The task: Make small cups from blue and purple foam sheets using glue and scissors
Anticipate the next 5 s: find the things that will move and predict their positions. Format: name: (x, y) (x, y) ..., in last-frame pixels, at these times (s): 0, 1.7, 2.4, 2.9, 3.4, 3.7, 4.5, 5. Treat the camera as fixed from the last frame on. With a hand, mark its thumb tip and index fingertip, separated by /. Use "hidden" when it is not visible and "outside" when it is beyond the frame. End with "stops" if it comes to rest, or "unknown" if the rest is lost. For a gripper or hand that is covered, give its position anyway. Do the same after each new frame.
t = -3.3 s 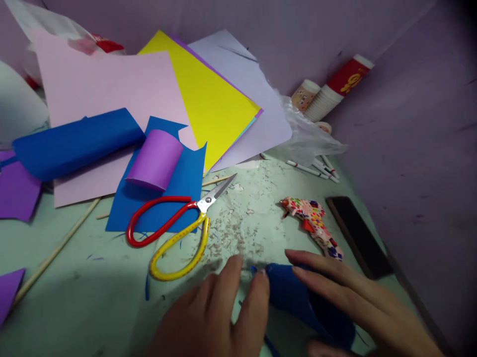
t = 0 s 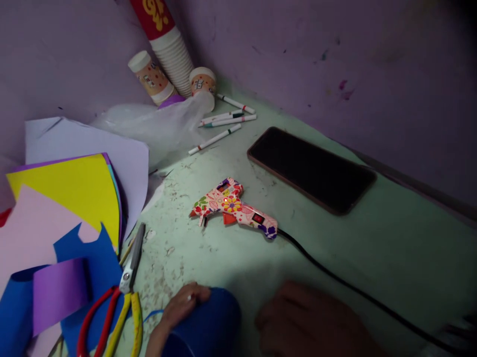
short blue foam cup: (205, 325) outside outside outside outside outside (191, 334) (190, 347)
left hand: (186, 297)/(200, 288) outside unknown

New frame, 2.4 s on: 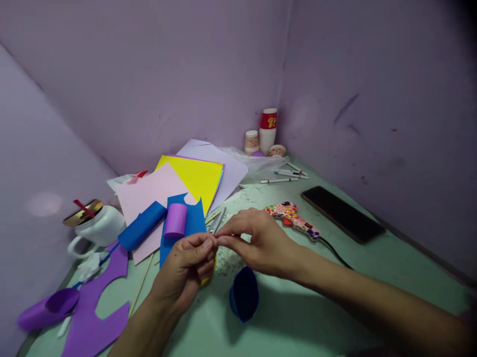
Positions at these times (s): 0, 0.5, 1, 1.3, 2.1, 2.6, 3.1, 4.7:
short blue foam cup: (244, 294) (244, 294) (244, 294) (244, 294) (272, 256) (274, 258) (263, 265) (240, 298)
left hand: (219, 240)/(218, 245) (215, 229)/(213, 222) (251, 329)/(245, 245) (220, 313)/(224, 251) (244, 283)/(243, 257) (242, 279)/(245, 260) (239, 275)/(245, 264) (209, 243)/(237, 242)
right hand: (218, 238)/(214, 243) (222, 218)/(225, 231) outside/(340, 332) outside/(241, 251) (261, 271)/(260, 224) (262, 265)/(262, 242) (269, 295)/(256, 231) (249, 332)/(239, 334)

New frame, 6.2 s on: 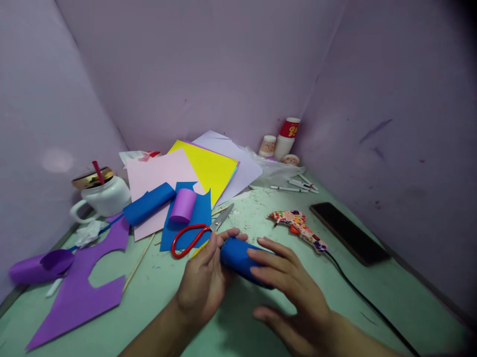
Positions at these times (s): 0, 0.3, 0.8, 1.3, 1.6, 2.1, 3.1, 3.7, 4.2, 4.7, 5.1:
short blue foam cup: (244, 261) (254, 263) (241, 295) (248, 304) (242, 297) (277, 252) (260, 252) (250, 251) (257, 260) (265, 264) (273, 226)
left hand: (215, 231)/(236, 231) (218, 235)/(236, 229) (223, 237)/(248, 241) (224, 246)/(253, 238) (226, 247)/(254, 237) (224, 231)/(233, 227) (244, 251)/(239, 238) (232, 241)/(227, 236) (236, 240)/(234, 241) (252, 261)/(249, 253) (183, 205)/(174, 197)
right hand: (260, 305)/(250, 275) (265, 276)/(262, 253) (259, 322)/(239, 295) (255, 336)/(249, 335) (246, 325)/(245, 317) (284, 238)/(274, 237) (265, 235)/(247, 246) (267, 237)/(237, 258) (273, 233)/(247, 249) (272, 291)/(263, 237) (261, 233)/(263, 210)

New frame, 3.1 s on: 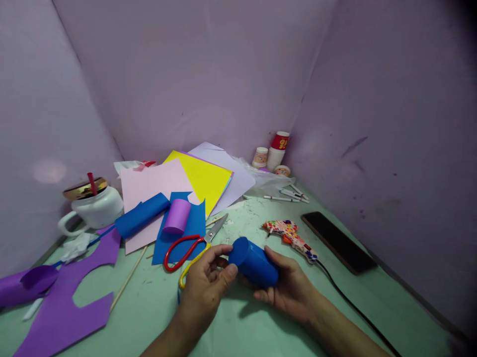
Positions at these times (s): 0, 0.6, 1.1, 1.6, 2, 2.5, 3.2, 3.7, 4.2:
short blue foam cup: (253, 264) (244, 263) (250, 272) (259, 276) (265, 238) (243, 200) stops
short purple foam cup: (177, 216) (177, 216) (177, 216) (177, 216) (177, 216) (178, 211) (209, 227) (232, 249) (242, 236)
left hand: (238, 263)/(233, 249) (226, 253)/(221, 247) (230, 252)/(228, 253) (245, 274)/(243, 265) (177, 216)/(169, 208) (181, 212)/(173, 210) (210, 237)/(205, 220) (226, 263)/(216, 237) (223, 271)/(212, 237)
right hand: (258, 246)/(241, 257) (261, 248)/(231, 270) (266, 244)/(241, 261) (265, 303)/(256, 248) (254, 244)/(256, 221) (239, 199)/(239, 182) (230, 246)/(229, 224) (226, 260)/(227, 237) (240, 249)/(233, 225)

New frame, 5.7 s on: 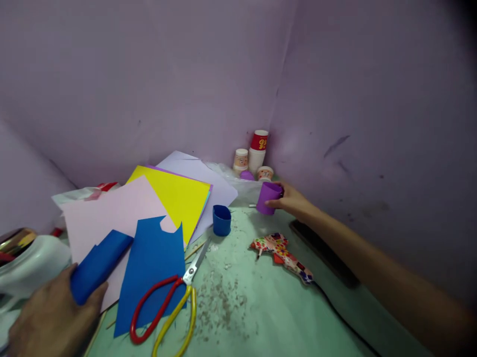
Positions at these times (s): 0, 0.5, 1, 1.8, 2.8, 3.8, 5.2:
short purple foam cup: (269, 198) (257, 201) stops
long blue foam tube: hidden (98, 262) (179, 302) (212, 314) (218, 285) (194, 331) (210, 314)
right hand: (266, 200)/(268, 185) (253, 208)/(254, 195) (230, 303)/(230, 233) (224, 273)/(217, 265) (240, 261)/(244, 268) (213, 325)/(202, 330) outside/(209, 286)

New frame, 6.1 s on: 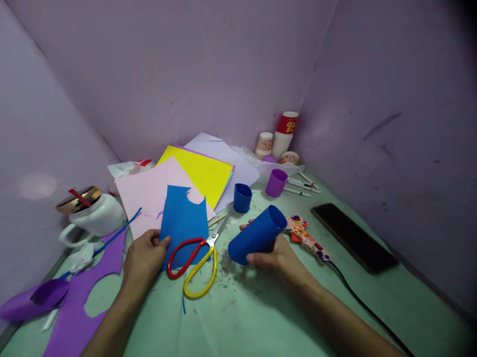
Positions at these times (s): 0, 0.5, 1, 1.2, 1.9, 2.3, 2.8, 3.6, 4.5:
long blue foam tube: (257, 235) (238, 252) (210, 247) (209, 245) (223, 247) (223, 246) (222, 245) (218, 244) (219, 253)
left hand: (168, 234)/(163, 234) (215, 254)/(211, 244) (195, 242)/(183, 245) (192, 241)/(186, 242) (212, 255)/(202, 243) (215, 254)/(202, 244) (202, 250)/(188, 246) (198, 246)/(191, 251) (205, 266)/(198, 263)
right hand: (245, 258)/(245, 230) (230, 283)/(232, 241) (268, 217)/(256, 220) (265, 218)/(256, 225) (241, 252)/(241, 232) (241, 256)/(241, 231) (240, 256)/(242, 231) (243, 251)/(250, 233) (239, 256)/(249, 268)

